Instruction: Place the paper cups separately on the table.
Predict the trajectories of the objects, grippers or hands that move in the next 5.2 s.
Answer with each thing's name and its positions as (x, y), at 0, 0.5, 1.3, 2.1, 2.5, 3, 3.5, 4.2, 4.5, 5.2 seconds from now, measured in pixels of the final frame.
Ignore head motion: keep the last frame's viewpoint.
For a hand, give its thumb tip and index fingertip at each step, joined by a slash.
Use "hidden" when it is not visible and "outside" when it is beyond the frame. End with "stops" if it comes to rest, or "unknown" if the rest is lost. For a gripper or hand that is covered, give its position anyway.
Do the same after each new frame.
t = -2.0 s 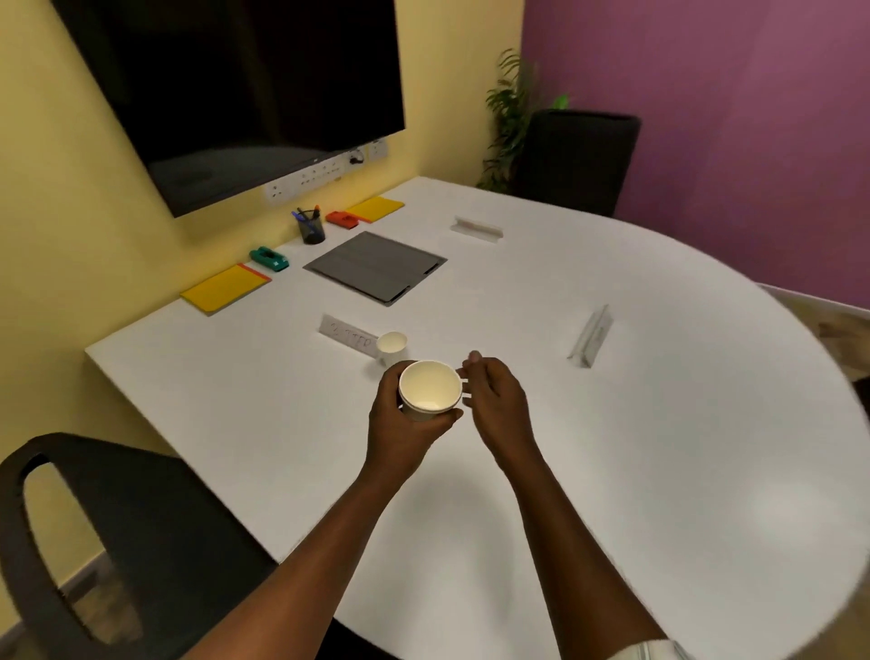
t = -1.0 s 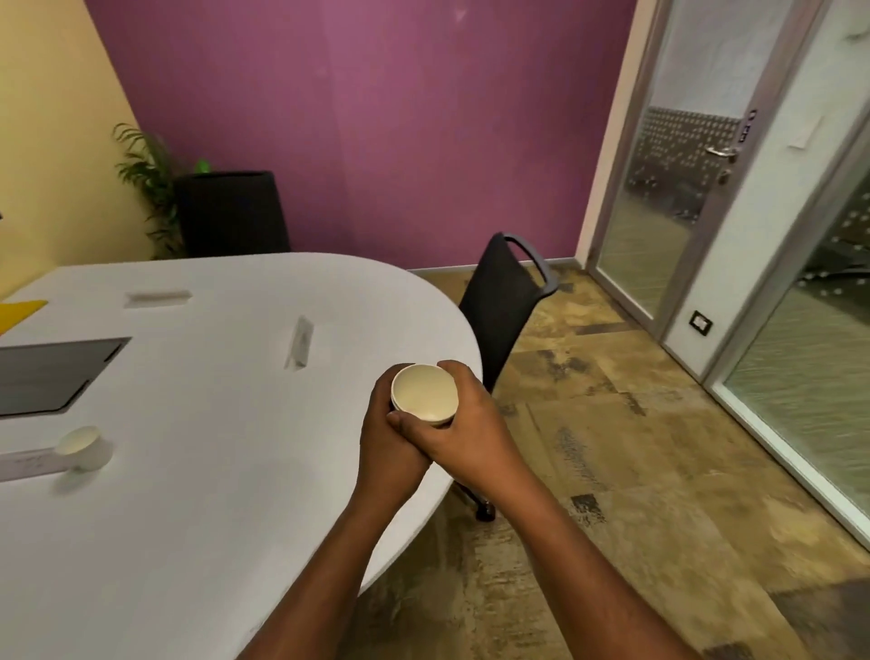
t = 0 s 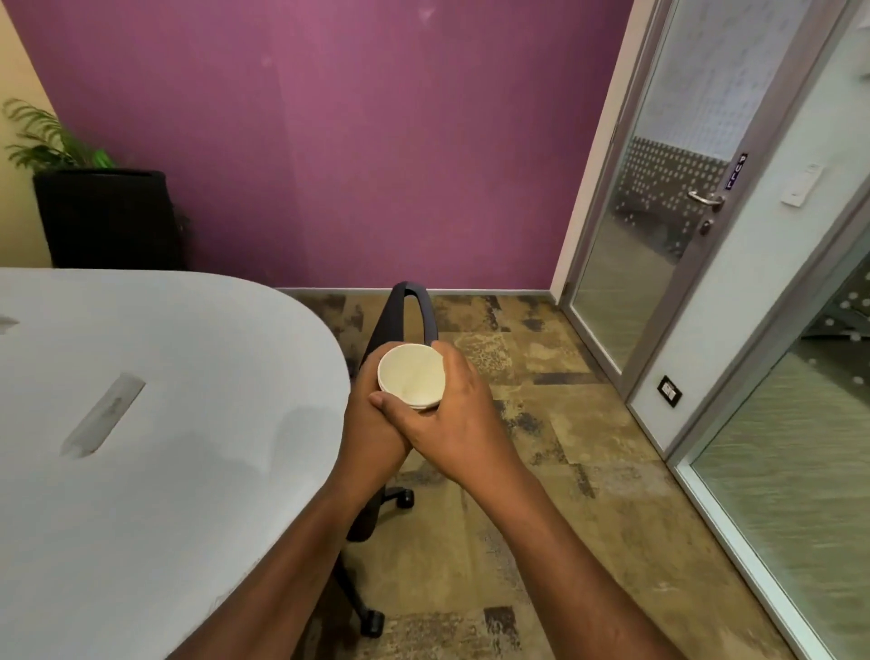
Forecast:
white paper cup: (412, 376) (462, 268) (452, 209) (357, 200) (328, 202) (273, 214) (200, 210) (130, 338) (134, 354) (134, 359)
white paper cup: (412, 392) (464, 275) (459, 211) (366, 199) (339, 199) (283, 209) (228, 245) (179, 273) stops
left hand: (435, 375)/(418, 341) (479, 276)/(462, 254) (465, 210)/(446, 199) (363, 203)/(358, 189) (337, 206)/(325, 194) (279, 220)/(269, 200) (233, 242)/(215, 243) (181, 269)/(167, 274) (178, 279)/(165, 281) (180, 272)/(166, 281)
right hand: (373, 387)/(427, 329) (444, 270)/(470, 243) (455, 210)/(453, 193) (369, 195)/(353, 190) (348, 192)/(326, 190) (291, 202)/(268, 202) (208, 196)/(189, 201) (151, 331)/(116, 327) (154, 346)/(120, 344) (164, 333)/(111, 319)

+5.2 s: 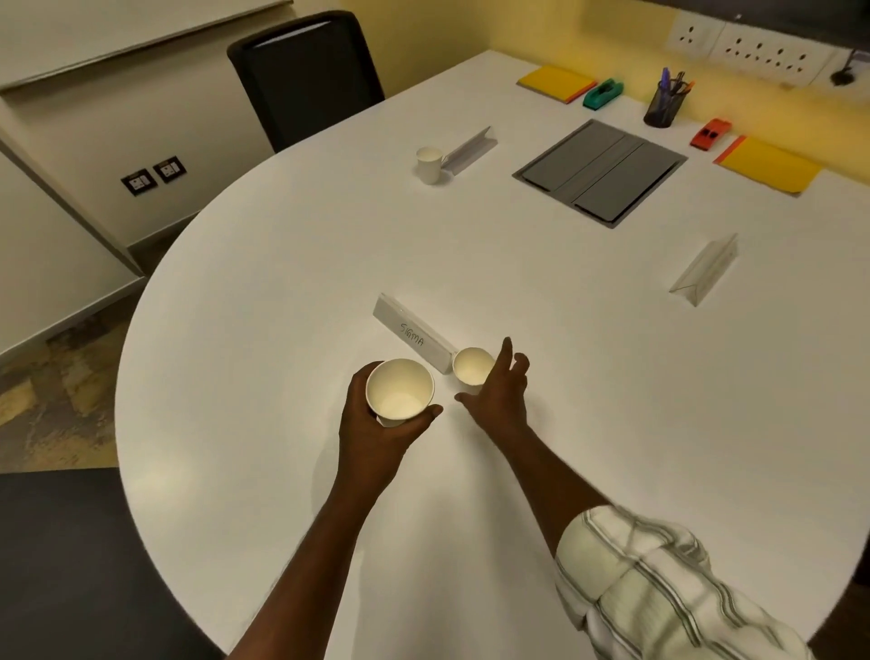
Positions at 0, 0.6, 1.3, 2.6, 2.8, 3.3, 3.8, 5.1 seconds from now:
white paper cup: (400, 392) (446, 486) outside outside outside outside outside (818, 182)
left hand: (442, 410)/(392, 366) (504, 540)/(464, 445) outside outside outside outside outside outside
right hand: (458, 398)/(510, 343) (467, 528)/(506, 426) outside outside outside outside outside (818, 202)/(805, 167)

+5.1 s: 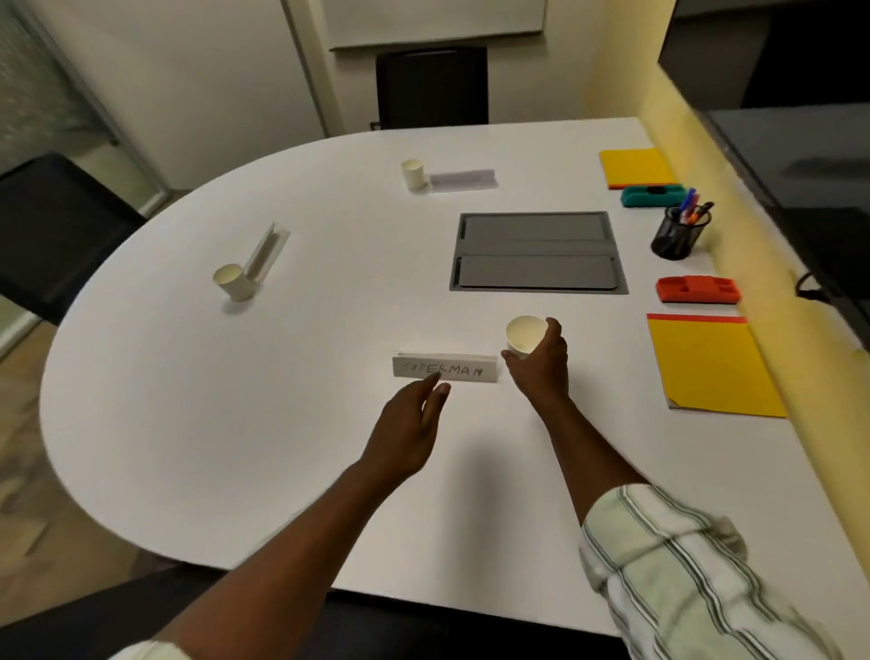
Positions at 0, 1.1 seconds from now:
white paper cup: (526, 337) (518, 363)
left hand: (442, 383)/(442, 370) (441, 399)/(429, 382)
right hand: (502, 354)/(546, 321) (502, 392)/(558, 352)

